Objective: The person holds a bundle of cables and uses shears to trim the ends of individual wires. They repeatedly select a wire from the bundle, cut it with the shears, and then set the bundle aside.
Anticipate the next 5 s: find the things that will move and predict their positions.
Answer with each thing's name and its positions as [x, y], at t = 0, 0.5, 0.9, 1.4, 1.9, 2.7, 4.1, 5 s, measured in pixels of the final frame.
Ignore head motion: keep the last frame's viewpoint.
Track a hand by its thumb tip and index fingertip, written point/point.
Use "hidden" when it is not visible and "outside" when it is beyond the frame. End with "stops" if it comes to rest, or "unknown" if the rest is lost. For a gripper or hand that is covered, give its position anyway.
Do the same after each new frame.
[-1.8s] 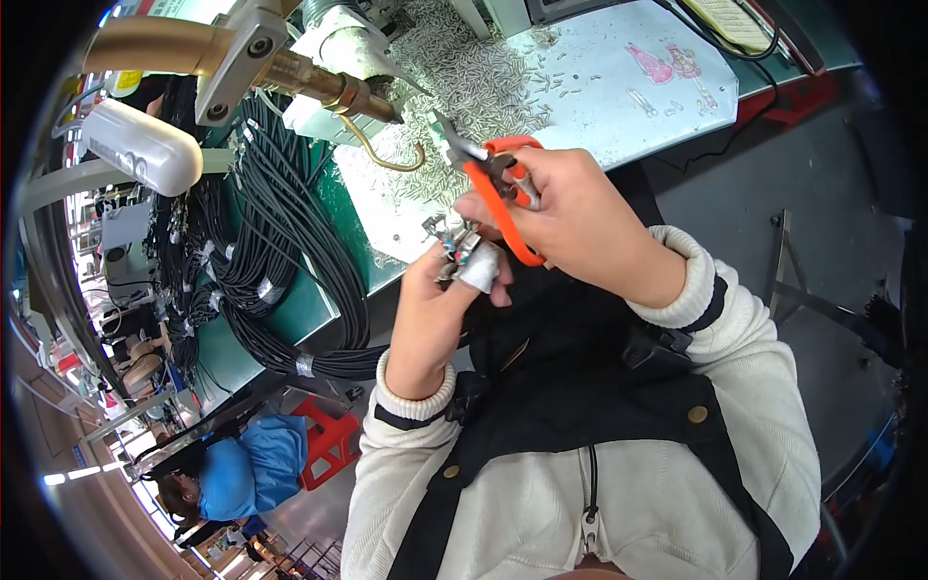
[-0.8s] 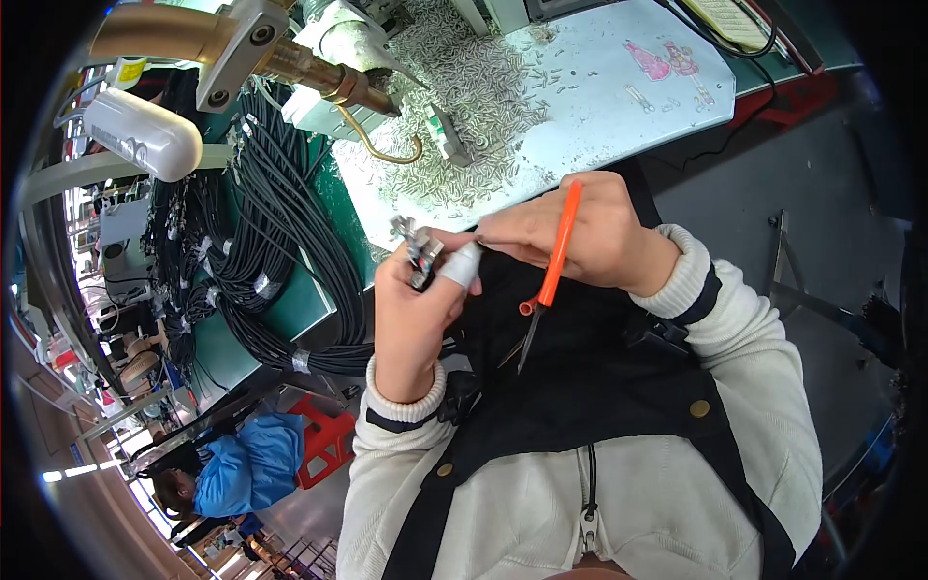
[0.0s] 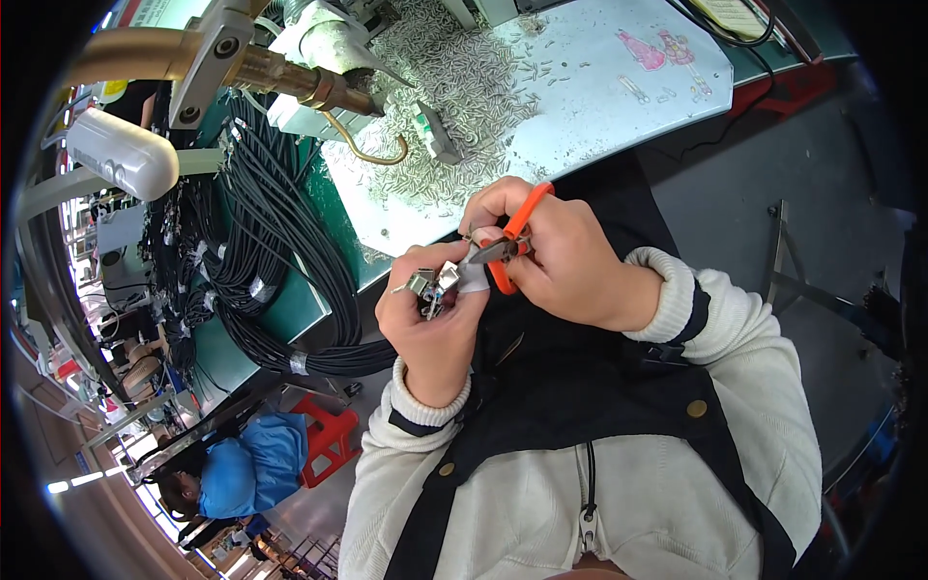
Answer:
orange-handled shears: [508, 244] [531, 205] [495, 257] [513, 139] [445, 96] [463, 116] [498, 240] [521, 225]
bundle of black cables: [438, 294] [422, 284] [403, 282] [402, 214] [393, 201] [397, 223] [416, 255] [411, 266]
left hand: [472, 264]/[453, 250] [455, 255]/[438, 244] [446, 256]/[428, 243] [399, 157]/[404, 152] [396, 150]/[396, 151] [400, 170]/[409, 159] [454, 236]/[447, 217] [453, 240]/[440, 224]
right hand: [488, 231]/[482, 221] [480, 229]/[472, 233] [487, 273]/[523, 265] [476, 165]/[495, 178] [435, 122]/[451, 128] [439, 140]/[451, 140] [490, 216]/[487, 186] [472, 234]/[484, 224]

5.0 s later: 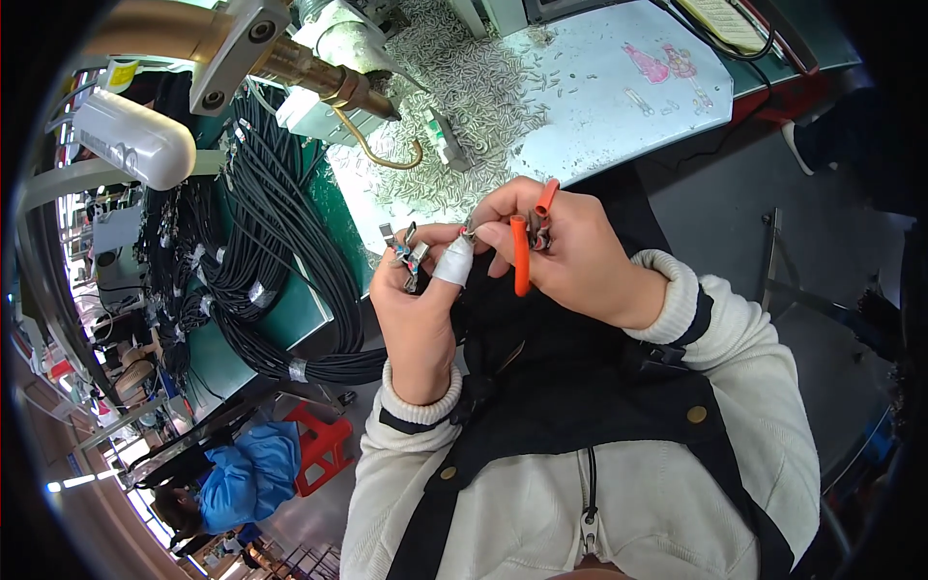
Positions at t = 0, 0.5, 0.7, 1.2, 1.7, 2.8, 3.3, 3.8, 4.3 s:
orange-handled shears: [532, 232] [499, 252] [522, 217] [458, 101] [461, 103] [515, 218] [510, 199] [489, 248] [482, 106]
bundle of black cables: [422, 271] [406, 267] [404, 235] [397, 208] [398, 209] [411, 266] [416, 267] [399, 265] [405, 209]
left hand: [463, 247]/[450, 230] [440, 239]/[434, 222] [421, 195]/[426, 186] [405, 151]/[401, 150] [409, 151]/[403, 145] [445, 234]/[432, 224] [447, 234]/[434, 219] [437, 238]/[427, 219] [414, 155]/[415, 147]
right hand: [484, 241]/[495, 231] [490, 273]/[518, 260] [487, 232]/[503, 241] [445, 130]/[457, 128] [453, 131]/[459, 127] [472, 227]/[473, 203] [470, 213]/[480, 211] [476, 268]/[506, 250] [464, 136]/[471, 141]

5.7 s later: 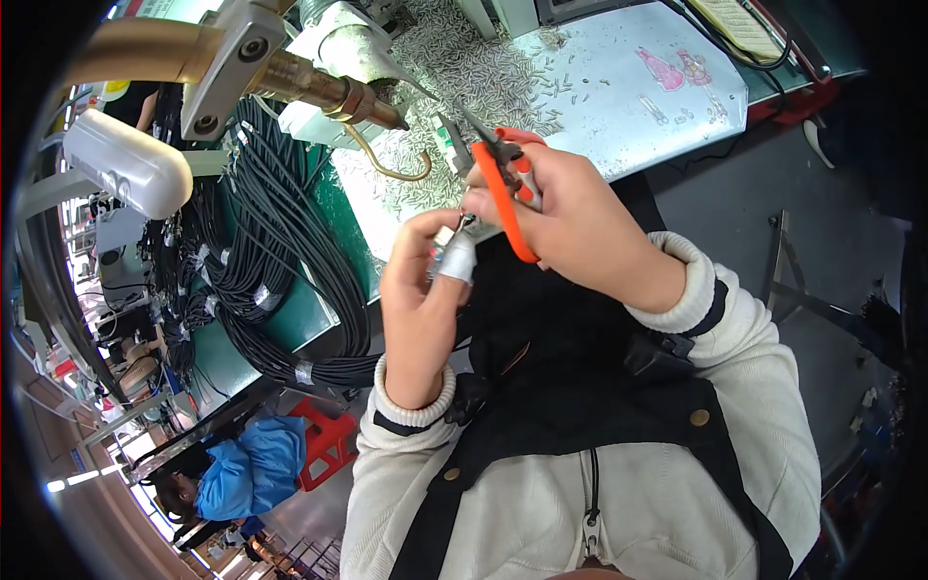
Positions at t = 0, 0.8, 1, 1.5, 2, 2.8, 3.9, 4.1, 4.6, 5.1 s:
orange-handled shears: [500, 174] [523, 222] [533, 225] [524, 225] [494, 259] [472, 101] [470, 206] [500, 209] [511, 306] [521, 253]
bundle of black cables: [448, 261] [426, 285] [425, 285] [428, 282] [408, 285] [403, 211] [442, 265] [429, 271] [415, 286] [425, 281]
left hand: [466, 248]/[472, 228] [453, 260]/[442, 239] [457, 260]/[443, 240] [454, 254]/[443, 237] [440, 255]/[426, 238] [412, 157]/[410, 154] [457, 240]/[459, 214] [452, 253]/[453, 225] [440, 262]/[438, 236] [458, 259]/[448, 233]
right hand: [475, 218]/[473, 188] [486, 243]/[472, 218] [488, 230]/[479, 216] [483, 238]/[485, 225] [492, 274]/[518, 264] [451, 136]/[462, 131] [478, 214]/[478, 173] [492, 212]/[482, 175] [497, 249]/[465, 229] [482, 242]/[479, 223]

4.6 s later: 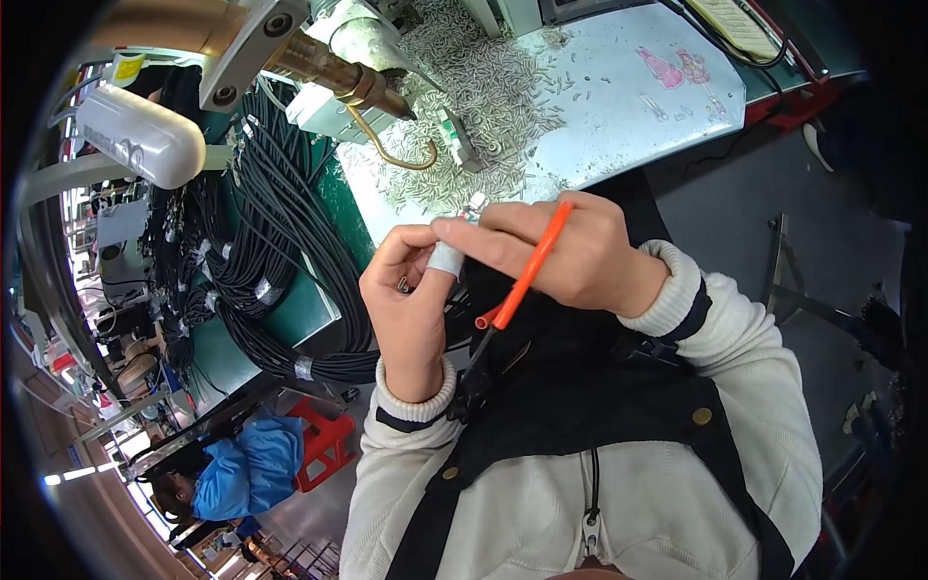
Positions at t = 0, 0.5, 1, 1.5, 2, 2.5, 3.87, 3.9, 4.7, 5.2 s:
orange-handled shears: [516, 296] [527, 244] [526, 212] [496, 251] [486, 105] [469, 109] [531, 212] [539, 204] [548, 233] [537, 243]
bundle of black cables: [420, 275] [431, 271] [438, 266] [417, 274] [411, 210] [412, 210] [478, 276] [474, 273] [456, 296] [453, 294]
left hand: [445, 254]/[444, 227] [464, 250]/[455, 223] [466, 239]/[454, 220] [445, 242]/[437, 222] [420, 153]/[424, 144] [420, 159]/[416, 161] [509, 273]/[469, 222] [503, 279]/[471, 233] [483, 277]/[475, 261] [480, 272]/[466, 250]
right hand: [502, 240]/[472, 218] [488, 233]/[485, 214] [486, 218]/[498, 214] [487, 273]/[512, 259] [472, 132]/[491, 141] [460, 132]/[480, 133] [514, 259]/[514, 227] [518, 251]/[514, 219] [511, 246]/[514, 238] [506, 248]/[507, 241]

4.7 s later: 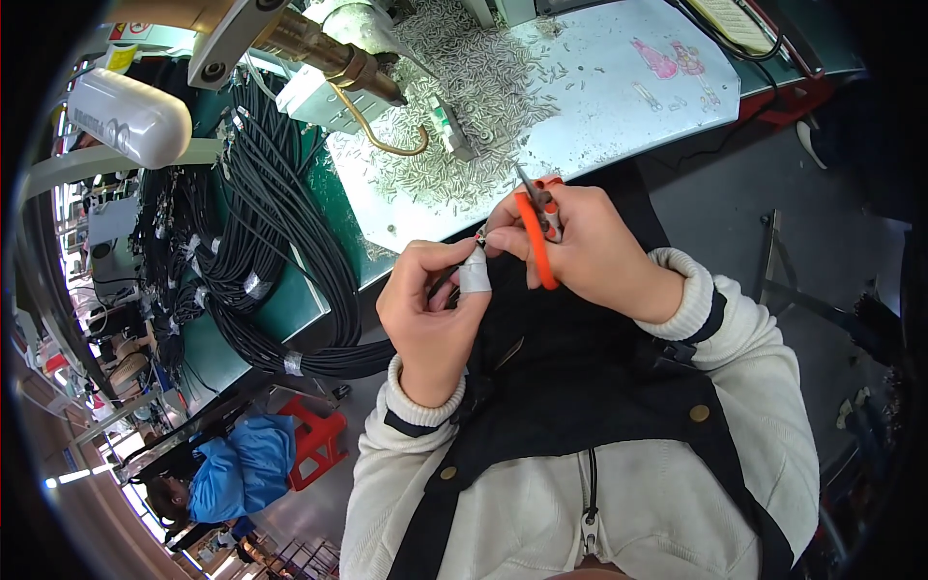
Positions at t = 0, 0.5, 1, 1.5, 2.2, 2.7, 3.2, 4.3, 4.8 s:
orange-handled shears: [539, 222] [529, 232] [535, 235] [497, 254] [464, 91] [465, 98] [495, 134] [589, 187] [526, 269]
bundle of black cables: [447, 286] [443, 283] [444, 267] [429, 268] [405, 196] [406, 197] [413, 224] [188, 296] [226, 347]
left hand: [474, 267]/[465, 250] [470, 262]/[456, 239] [463, 254]/[452, 231] [445, 244]/[434, 223] [409, 141]/[413, 131] [412, 150]/[408, 148] [418, 203]/[421, 178] [92, 255]/[87, 237] [154, 356]/[151, 344]
right hand: [501, 235]/[504, 227] [497, 237]/[497, 230] [491, 233]/[492, 229] [486, 280]/[517, 260] [457, 121]/[466, 123] [457, 124]/[464, 113] [466, 162]/[473, 164] [541, 172]/[545, 179] [480, 270]/[484, 265]

